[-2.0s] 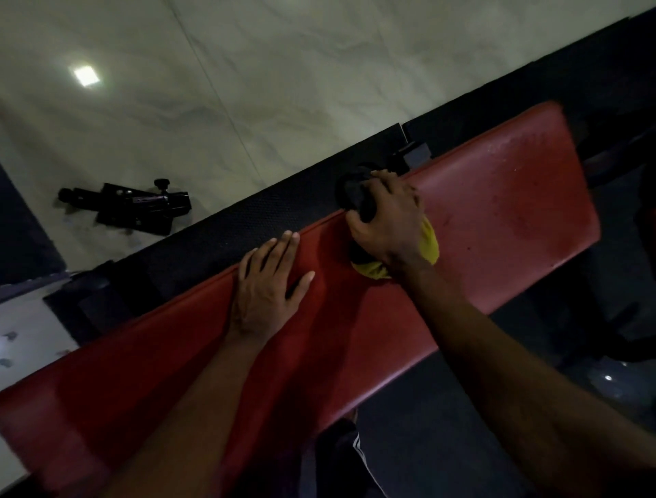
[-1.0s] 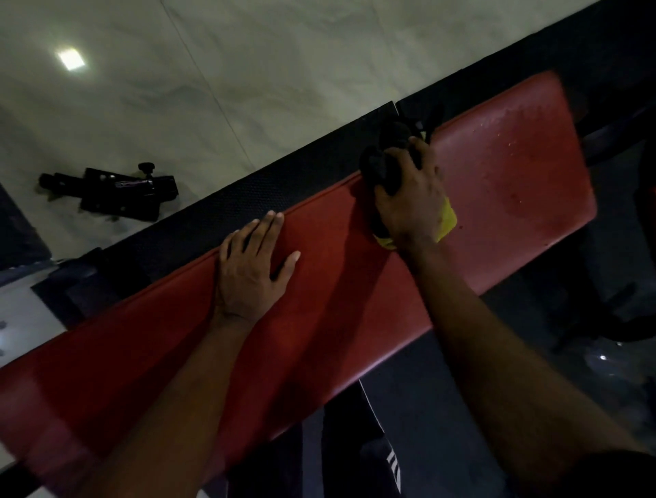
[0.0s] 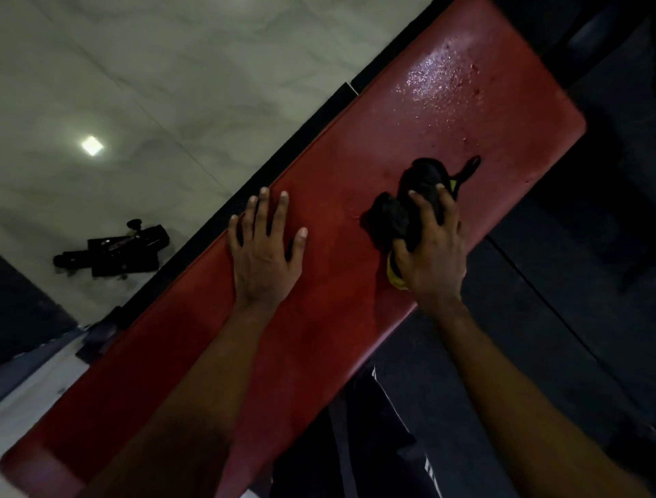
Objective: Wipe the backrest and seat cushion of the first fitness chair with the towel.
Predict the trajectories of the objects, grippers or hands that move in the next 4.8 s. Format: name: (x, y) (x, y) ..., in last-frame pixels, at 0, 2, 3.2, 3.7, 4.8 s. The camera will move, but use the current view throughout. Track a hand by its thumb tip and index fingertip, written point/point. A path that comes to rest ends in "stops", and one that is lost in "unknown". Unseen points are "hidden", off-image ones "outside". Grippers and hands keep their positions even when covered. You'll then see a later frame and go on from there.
dark grey and yellow towel: (412, 216) (426, 303) (442, 208) (413, 173) (358, 139)
left hand: (298, 230)/(276, 196) (346, 193)/(292, 168) (328, 195)/(287, 171) (320, 207)/(289, 171) (311, 209)/(272, 178)
right hand: (397, 242)/(413, 195) (440, 285)/(454, 284) (426, 208)/(450, 164) (386, 174)/(407, 128) (310, 125)/(319, 103)

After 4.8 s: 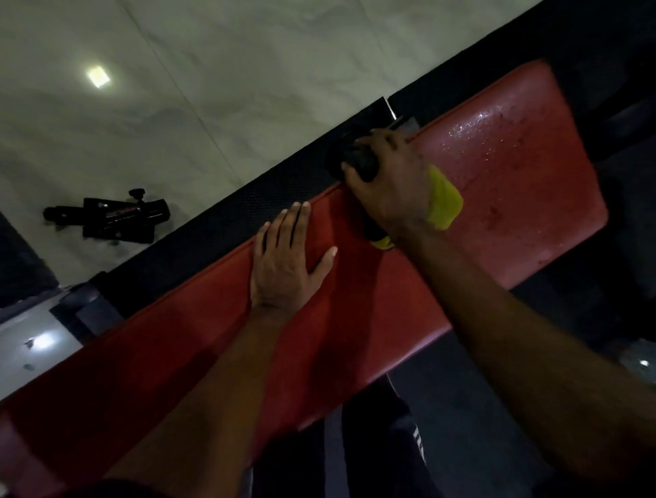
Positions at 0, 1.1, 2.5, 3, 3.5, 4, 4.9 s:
dark grey and yellow towel: (392, 189) (497, 237) (508, 293) (514, 284) (461, 331) (475, 318) (527, 236)
left hand: (329, 246)/(297, 205) (382, 193)/(373, 159) (437, 197)/(410, 154) (435, 195)/(410, 154) (434, 195)/(410, 156) (437, 196)/(413, 152) (386, 199)/(378, 161)
right hand: (348, 165)/(361, 142) (475, 215)/(505, 196) (533, 281)/(537, 285) (549, 269)/(547, 276) (480, 314)/(485, 314) (487, 304)/(504, 302) (510, 208)/(536, 191)

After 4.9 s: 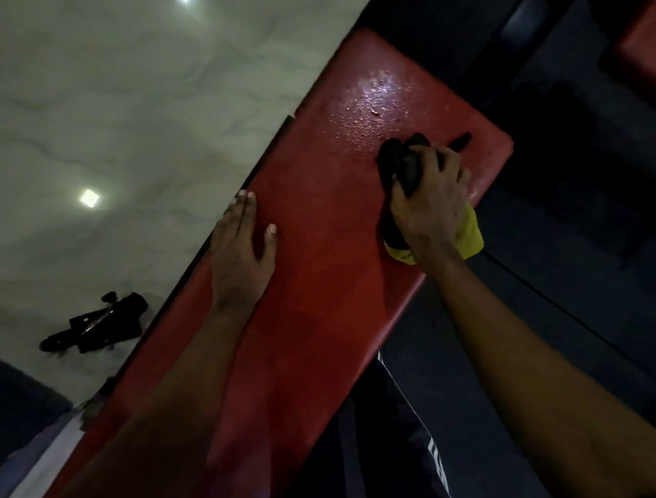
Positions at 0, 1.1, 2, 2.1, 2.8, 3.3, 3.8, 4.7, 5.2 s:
dark grey and yellow towel: (424, 199) (296, 151) (346, 102) (367, 95) (362, 105) (349, 92) (381, 57) (378, 59) (387, 62)
left hand: (267, 226)/(243, 195) (255, 240)/(225, 213) (255, 238)/(227, 213) (257, 223)/(231, 198) (292, 178)/(266, 151) (292, 177)/(264, 151) (292, 179)/(265, 154) (331, 138)/(300, 112) (332, 140)/(299, 113)
right hand: (393, 180)/(412, 152) (252, 168)/(249, 142) (310, 104)/(305, 78) (334, 93)/(333, 63) (334, 109)/(328, 76) (292, 106)/(296, 89) (329, 46)/(339, 32) (330, 49)/(331, 34) (336, 50)/(339, 37)

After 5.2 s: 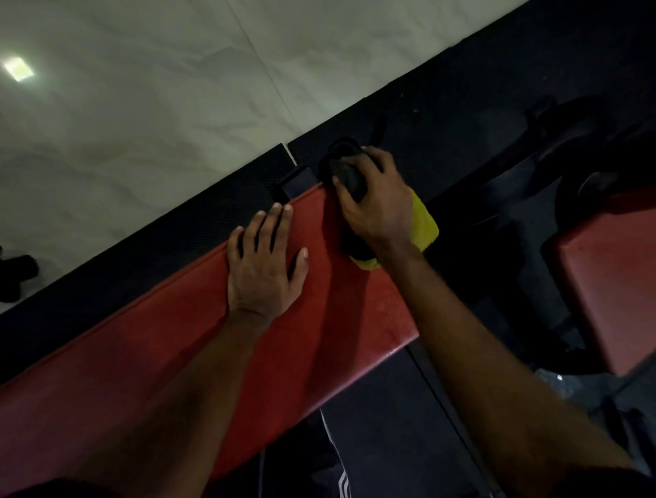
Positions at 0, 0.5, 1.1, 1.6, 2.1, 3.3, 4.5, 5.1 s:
dark grey and yellow towel: (376, 207) (393, 275) (362, 354) (400, 325) (428, 316) (446, 303) (404, 211) (388, 180)
left hand: (298, 249)/(278, 209) (297, 247)/(279, 208) (304, 247)/(281, 207) (304, 248)/(291, 211) (352, 259)/(337, 216) (378, 247)/(344, 201) (336, 243)/(305, 202) (309, 256)/(262, 220)
right hand: (336, 175)/(345, 159) (363, 266)/(386, 240) (333, 349)/(357, 319) (391, 312)/(418, 296) (449, 294)/(459, 286) (439, 270)/(433, 264) (389, 178)/(383, 175) (331, 169)/(331, 154)

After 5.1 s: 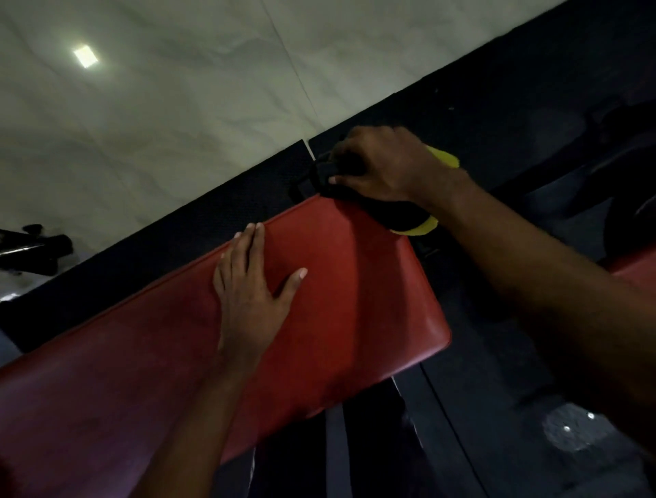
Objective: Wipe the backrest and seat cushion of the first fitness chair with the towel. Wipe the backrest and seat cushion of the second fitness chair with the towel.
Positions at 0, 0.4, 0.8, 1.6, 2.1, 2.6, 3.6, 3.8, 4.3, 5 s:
dark grey and yellow towel: (394, 193) (372, 187) (384, 197) (467, 337) (414, 368) (375, 387) (274, 435) (285, 459) outside hidden
left hand: (300, 269)/(255, 227) (281, 274)/(237, 234) (324, 245)/(297, 200) (409, 336)/(419, 275) (404, 328)/(417, 270) (372, 359)/(401, 315) (342, 383)/(382, 341) (346, 382)/(383, 343) outside unknown
right hand: (330, 178)/(334, 161) (324, 175)/(328, 165) (351, 165)/(357, 158) (480, 299)/(478, 295) (439, 358)/(431, 350) (406, 374)/(395, 367) (310, 422)/(306, 407) (314, 435)/(312, 416) outside unknown

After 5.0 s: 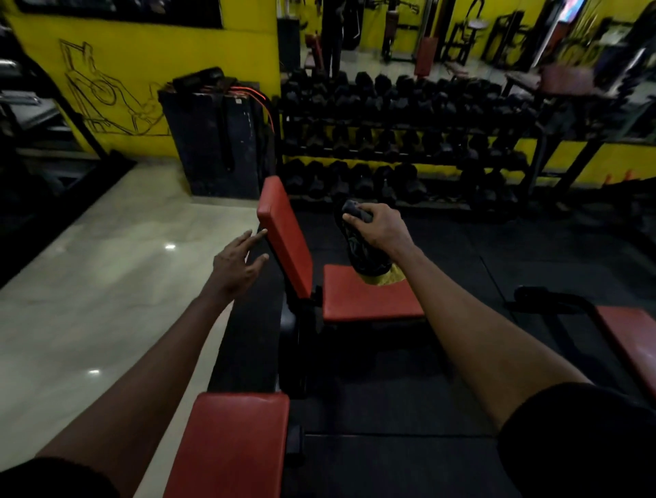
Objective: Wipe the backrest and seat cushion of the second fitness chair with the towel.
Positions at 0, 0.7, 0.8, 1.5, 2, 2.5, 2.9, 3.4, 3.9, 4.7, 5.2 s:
dark grey and yellow towel: (367, 244) (340, 167) (328, 167) (291, 183) (278, 195) (281, 185) (279, 189) (279, 216) (284, 223) (283, 195) (285, 201)
left hand: (266, 256)/(264, 229) (261, 199)/(251, 179) (262, 197)/(250, 179) (272, 211)/(257, 203) (266, 218)/(254, 216) (251, 204)/(257, 210) (241, 201)/(256, 211) (226, 197)/(255, 210) (259, 200)/(260, 205) (274, 182)/(263, 180) (275, 186)/(262, 180)
right hand: (344, 214)/(351, 210) (318, 144)/(319, 145) (309, 146)/(309, 146) (273, 173)/(273, 173) (263, 196)/(261, 192) (267, 184)/(264, 180) (266, 184)/(264, 181) (271, 217)/(262, 205) (282, 213)/(282, 206) (278, 185)/(278, 179) (284, 191)/(286, 190)

